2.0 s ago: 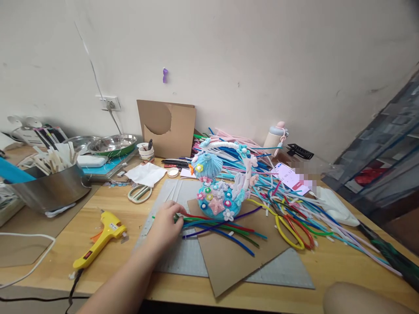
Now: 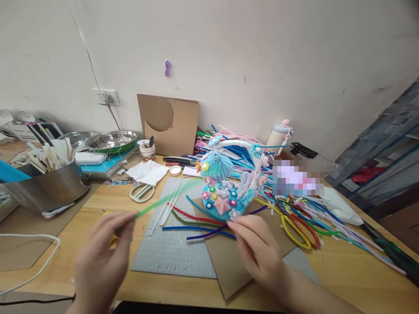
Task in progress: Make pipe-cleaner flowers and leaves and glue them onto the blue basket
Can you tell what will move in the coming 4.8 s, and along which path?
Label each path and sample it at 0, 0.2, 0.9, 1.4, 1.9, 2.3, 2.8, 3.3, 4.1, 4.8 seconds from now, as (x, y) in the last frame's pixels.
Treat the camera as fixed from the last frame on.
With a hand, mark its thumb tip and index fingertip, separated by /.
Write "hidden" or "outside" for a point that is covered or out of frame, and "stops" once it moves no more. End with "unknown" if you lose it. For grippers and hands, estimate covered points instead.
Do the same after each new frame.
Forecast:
bright green pipe cleaner: (167, 198) (204, 255) (214, 270) (216, 261) (218, 265) (215, 266) (209, 249) (210, 247) (208, 248) (208, 250)
translucent white glue stick: (174, 201) (174, 201) (174, 201) (174, 201) (179, 184) (181, 185) (219, 222) (223, 238) (225, 244) (224, 245)
left hand: (133, 225)/(139, 215) (175, 259)/(191, 249) (195, 271)/(201, 276) (173, 220)/(174, 214) (183, 196)/(178, 193) (179, 193)/(175, 193) (209, 247)/(205, 248) (212, 253)/(208, 257) (213, 249)/(201, 264) (211, 250)/(199, 262)
right hand: (240, 242)/(225, 233) (225, 283)/(214, 274) (226, 275)/(214, 272) (224, 265)/(221, 274) (222, 269)/(221, 275) (219, 270)/(220, 277) (212, 253)/(209, 262) (216, 252)/(214, 262) (214, 256)/(208, 263) (219, 263)/(217, 274)

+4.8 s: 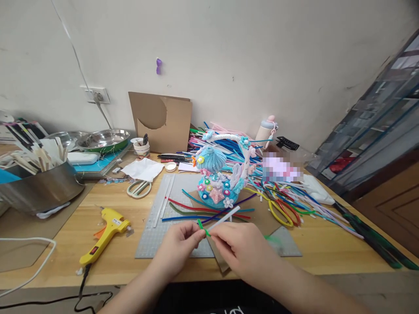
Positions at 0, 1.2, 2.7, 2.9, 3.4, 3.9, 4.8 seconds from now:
bright green pipe cleaner: (206, 231) (212, 257) (208, 238) (210, 244) (210, 235) (214, 229) (212, 224)
translucent white glue stick: (219, 222) (232, 260) (214, 231) (212, 242) (205, 239) (209, 242) (211, 226)
left hand: (208, 230)/(199, 242) (216, 261)/(206, 271) (207, 239)/(202, 250) (209, 244)/(208, 258) (212, 235)/(208, 236) (213, 227)/(210, 232) (215, 226)/(210, 226)
right hand: (216, 240)/(214, 249) (215, 259)/(217, 259) (216, 238)/(214, 241) (215, 240)/(216, 242) (213, 234)/(211, 237) (219, 233)/(215, 236) (219, 236)/(213, 236)

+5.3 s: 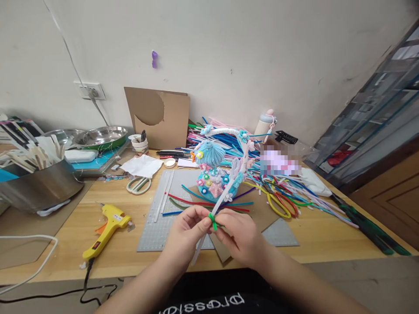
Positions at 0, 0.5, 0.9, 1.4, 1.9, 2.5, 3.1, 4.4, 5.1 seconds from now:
bright green pipe cleaner: (213, 222) (220, 214) (249, 258) (244, 243) (255, 218) (239, 191) (216, 198) (212, 196) (209, 192)
translucent white glue stick: (212, 218) (223, 209) (214, 230) (167, 193) (173, 195) stops
left hand: (213, 219)/(211, 219) (215, 219)/(210, 225) (207, 237)/(201, 245) (171, 206)/(169, 195) (218, 201)/(215, 196) (207, 190)/(205, 194) (212, 202)/(204, 198) (207, 192)/(203, 193) (208, 192)/(204, 195)
right hand: (217, 231)/(214, 233) (220, 216)/(219, 215) (223, 219)/(229, 221) (226, 214)/(217, 194) (240, 210)/(233, 197) (248, 191)/(229, 186) (224, 204)/(230, 216) (217, 210)/(212, 201) (216, 203)/(212, 203)

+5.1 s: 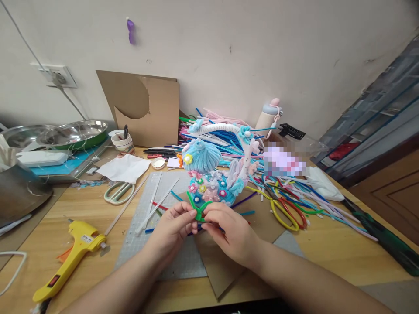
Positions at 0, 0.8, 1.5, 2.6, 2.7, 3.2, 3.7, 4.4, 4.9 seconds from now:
bright green pipe cleaner: (199, 210) (203, 210) (207, 235) (224, 236) (224, 236) (219, 231) (222, 223) (226, 240) (253, 274)
left hand: (198, 211)/(193, 213) (204, 219)/(198, 217) (208, 225)/(208, 228) (218, 250)/(209, 252) (217, 250)/(207, 253) (212, 238)/(204, 242) (213, 240)/(213, 244) (207, 244)/(203, 255) (208, 254)/(204, 265)
right hand: (209, 225)/(204, 225) (212, 230)/(205, 235) (212, 211)/(208, 214) (239, 211)/(234, 217) (240, 210)/(235, 214) (236, 203)/(234, 208) (239, 201)/(234, 205) (251, 221)/(246, 235) (215, 253)/(209, 245)

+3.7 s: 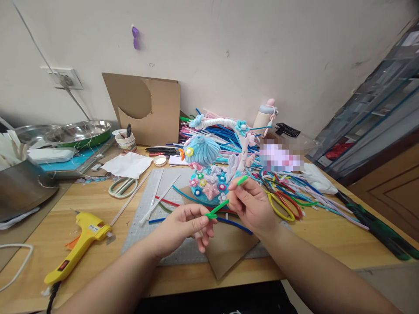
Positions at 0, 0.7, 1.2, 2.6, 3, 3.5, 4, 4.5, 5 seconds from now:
bright green pipe cleaner: (221, 207) (225, 219) (248, 247) (247, 238) (236, 203) (245, 235) (242, 235) (225, 206) (216, 223)
left hand: (213, 221)/(213, 227) (207, 225)/(204, 236) (209, 232)/(205, 243) (211, 226)/(207, 235) (201, 226)/(209, 228) (209, 225)/(202, 237) (210, 227)/(206, 241) (207, 229)/(209, 237) (207, 225)/(202, 238)
right hand: (236, 187)/(232, 190) (246, 200)/(242, 212) (215, 231)/(209, 224) (217, 226)/(217, 237) (209, 225)/(215, 237) (214, 230)/(211, 235) (213, 234)/(211, 240) (210, 221)/(218, 240) (219, 250)/(217, 239)

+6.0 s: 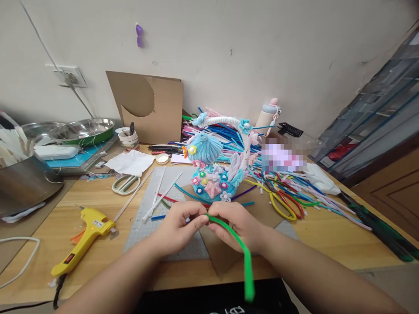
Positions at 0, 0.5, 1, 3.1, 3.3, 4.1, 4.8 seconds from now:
bright green pipe cleaner: (239, 239) (224, 198) (209, 219) (301, 226) (287, 208) (281, 183) (326, 209)
yellow and red scissors: (284, 202) (284, 202) (284, 202) (288, 192) (310, 192) (320, 241) (318, 257)
left hand: (210, 217)/(202, 230) (202, 214)/(202, 221) (210, 219)/(204, 231) (270, 222)/(261, 227) (264, 212)/(264, 222) (263, 193)/(262, 202) (285, 207)/(278, 218)
right hand: (212, 227)/(213, 229) (216, 214)/(221, 236) (213, 225)/(216, 237) (293, 199)/(295, 202) (318, 189)/(305, 192) (310, 228)/(299, 239) (301, 250)/(293, 256)

